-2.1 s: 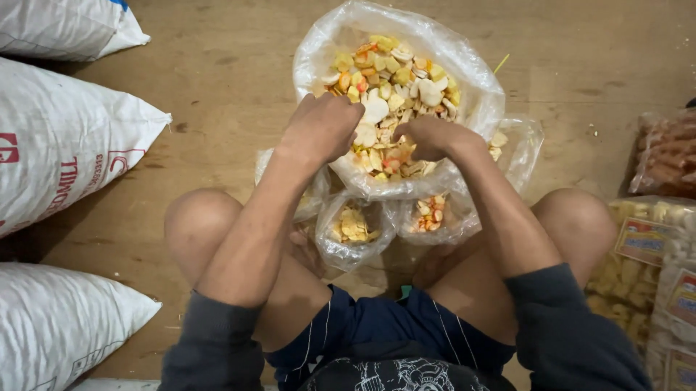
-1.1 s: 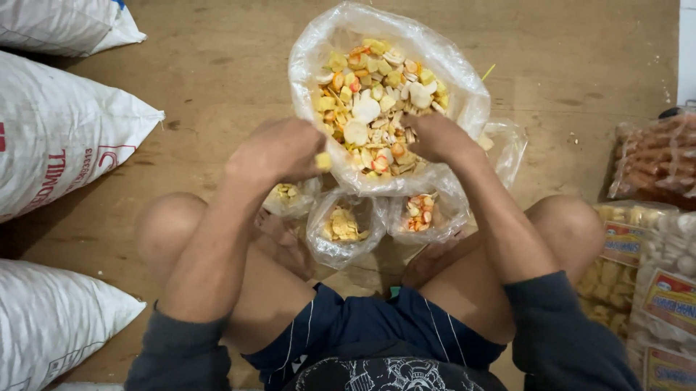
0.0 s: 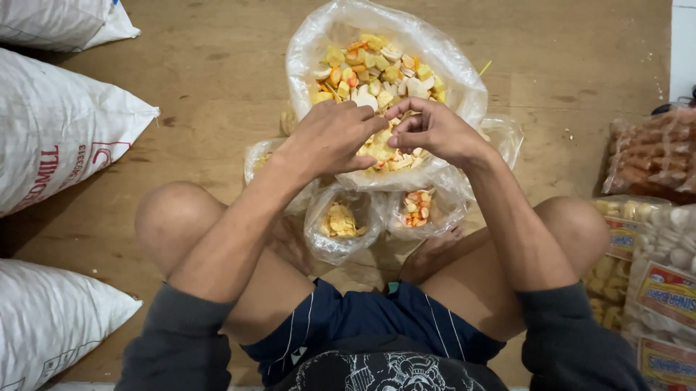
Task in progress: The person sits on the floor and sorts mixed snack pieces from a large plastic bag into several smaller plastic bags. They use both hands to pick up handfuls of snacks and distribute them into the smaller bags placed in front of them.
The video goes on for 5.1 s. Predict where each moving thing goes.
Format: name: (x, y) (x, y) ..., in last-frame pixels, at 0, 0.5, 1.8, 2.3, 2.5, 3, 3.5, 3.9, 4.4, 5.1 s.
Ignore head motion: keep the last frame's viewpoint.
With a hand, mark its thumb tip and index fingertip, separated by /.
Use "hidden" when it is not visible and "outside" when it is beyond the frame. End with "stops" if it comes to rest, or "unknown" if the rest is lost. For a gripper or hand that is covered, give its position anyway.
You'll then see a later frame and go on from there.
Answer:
large white cracker: (365, 101) (365, 101) (490, 137) (491, 148) hidden hidden hidden hidden hidden hidden
round white cracker: (353, 128) (353, 128) hidden hidden hidden (413, 115) (492, 126) (484, 154) hidden hidden
left hand: (371, 165)/(376, 130) (345, 204)/(340, 169) (415, 100)/(398, 113) (374, 108)/(374, 91) (372, 106)/(371, 100) (413, 142)/(402, 104) (376, 138)/(383, 115) (374, 137)/(381, 122) (386, 130)/(393, 118) (341, 124)/(338, 113)
right hand: (392, 145)/(387, 118) (374, 152)/(364, 119) (492, 141)/(503, 138) (491, 130)/(491, 121) (469, 136)/(466, 123) (435, 141)/(428, 100) (493, 141)/(495, 132) (495, 149)/(500, 136) (409, 153)/(405, 126) (371, 162)/(370, 150)

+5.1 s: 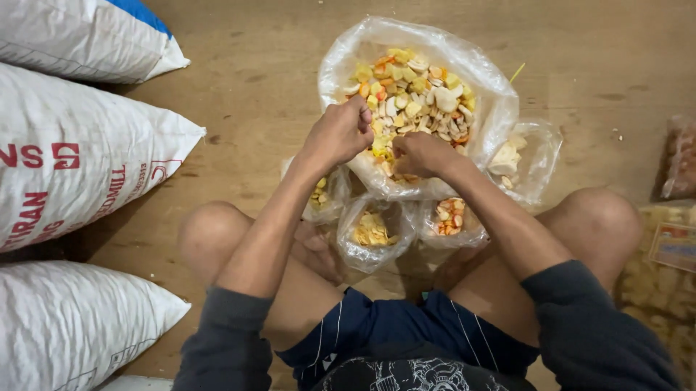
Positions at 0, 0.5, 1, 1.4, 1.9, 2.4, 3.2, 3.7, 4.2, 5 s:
pale yellow flat chip: hidden (403, 152) (402, 188) (369, 230) hidden hidden hidden hidden hidden hidden
thin yellow snack stick: hidden hidden hidden (396, 123) (390, 122) (380, 115) hidden hidden hidden hidden
left hand: (369, 136)/(366, 125) (389, 140)/(391, 123) (417, 148)/(413, 136) (413, 140)/(408, 127) (407, 138)/(401, 126) (394, 126)/(390, 119) (353, 102)/(357, 106) (373, 117)/(371, 123) (423, 111)/(419, 109) (403, 102)/(401, 108)
right hand: (400, 171)/(399, 159) (417, 168)/(407, 139) (413, 182)/(405, 178) (427, 154)/(420, 141) (404, 160)/(414, 156) (405, 152)/(414, 155) (416, 117)/(407, 123) (415, 141)/(410, 139) (423, 127)/(419, 101) (438, 147)/(425, 136)

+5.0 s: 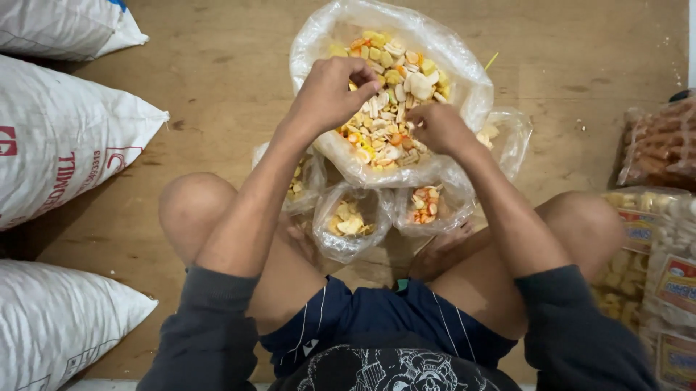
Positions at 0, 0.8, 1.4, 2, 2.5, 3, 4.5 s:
orange-edged snack piece: hidden hidden hidden (447, 130) (469, 155) hidden hidden
left hand: (379, 84)/(378, 90) (380, 105)/(383, 106) (380, 157)/(386, 151) (445, 141)/(446, 130) (444, 156)/(451, 134) (393, 151)/(394, 150) (402, 143)/(397, 140)
right hand: (415, 133)/(402, 121) (416, 124)/(400, 126) (460, 189)/(444, 181) (446, 153)/(448, 141) (471, 159)/(469, 152) (474, 181)/(469, 167) (490, 123)/(490, 118)

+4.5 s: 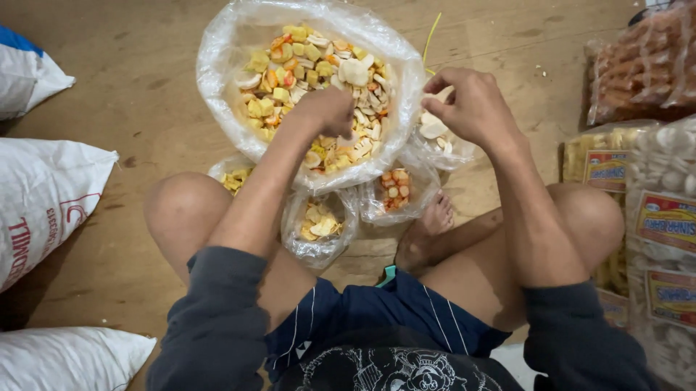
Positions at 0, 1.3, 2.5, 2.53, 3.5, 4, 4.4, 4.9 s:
pale yellow snack piece: hidden hidden hidden hidden (450, 136) (448, 102) (349, 109) (306, 112)
left hand: (346, 138)/(340, 136) (318, 118)/(320, 117) (335, 145)/(335, 135) (338, 141)/(336, 134) (272, 92)/(280, 96) (292, 100)/(290, 100) (352, 120)/(336, 121) (319, 134)/(302, 115)
right hand: (426, 100)/(427, 95) (450, 116)/(449, 102) (440, 121)/(442, 105) (436, 121)/(437, 105) (446, 122)/(454, 109) (430, 105)/(437, 96) (341, 121)/(338, 98) (300, 121)/(305, 102)

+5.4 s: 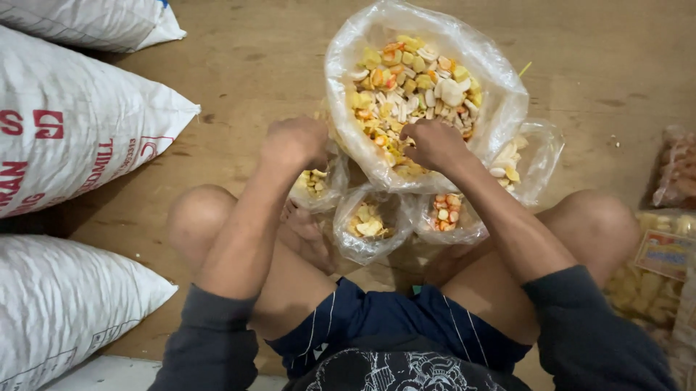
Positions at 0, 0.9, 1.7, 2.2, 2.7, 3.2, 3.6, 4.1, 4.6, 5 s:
yellow square snack piece: hidden hidden (391, 108) (334, 136) hidden hidden hidden hidden hidden hidden
yellow square snack piece: hidden hidden hidden hidden hidden hidden hidden (398, 118) (357, 133) hidden
left hand: (323, 168)/(317, 153) (328, 168)/(318, 156) (396, 122)/(406, 101) (337, 147)/(338, 134) (315, 169)/(314, 155) (327, 152)/(325, 148) (353, 134)/(360, 110) (407, 138)/(407, 119) (355, 152)/(350, 130) (326, 176)/(322, 147)
right hand: (406, 152)/(405, 142) (361, 118)/(367, 100) (404, 113)/(402, 73) (382, 107)/(380, 84) (363, 118)/(354, 105) (369, 118)/(366, 104) (380, 114)/(387, 93) (408, 123)/(419, 91) (466, 60)/(470, 57) (424, 101)/(416, 80)

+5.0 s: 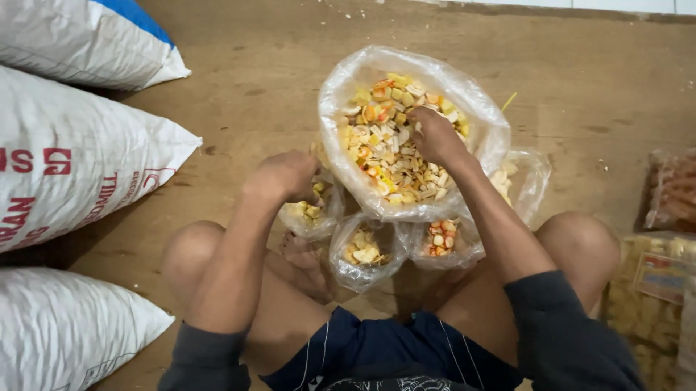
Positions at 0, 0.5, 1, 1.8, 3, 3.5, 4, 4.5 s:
yellow square snack piece: hidden hidden (383, 151) (320, 199) hidden hidden hidden hidden
yellow square snack piece: hidden hidden hidden hidden (395, 147) (331, 181) hidden hidden
left hand: (320, 209)/(316, 181) (323, 203)/(319, 181) (384, 168)/(390, 141) (319, 216)/(320, 185) (391, 160)/(396, 139) (326, 190)/(329, 174) (323, 205)/(324, 191) (337, 173)/(340, 162)
right hand: (413, 135)/(405, 115) (413, 129)/(412, 118) (391, 154)/(383, 119) (405, 126)/(400, 111) (400, 156)/(390, 118) (462, 122)/(460, 100) (412, 128)/(406, 113) (412, 129)/(410, 114)

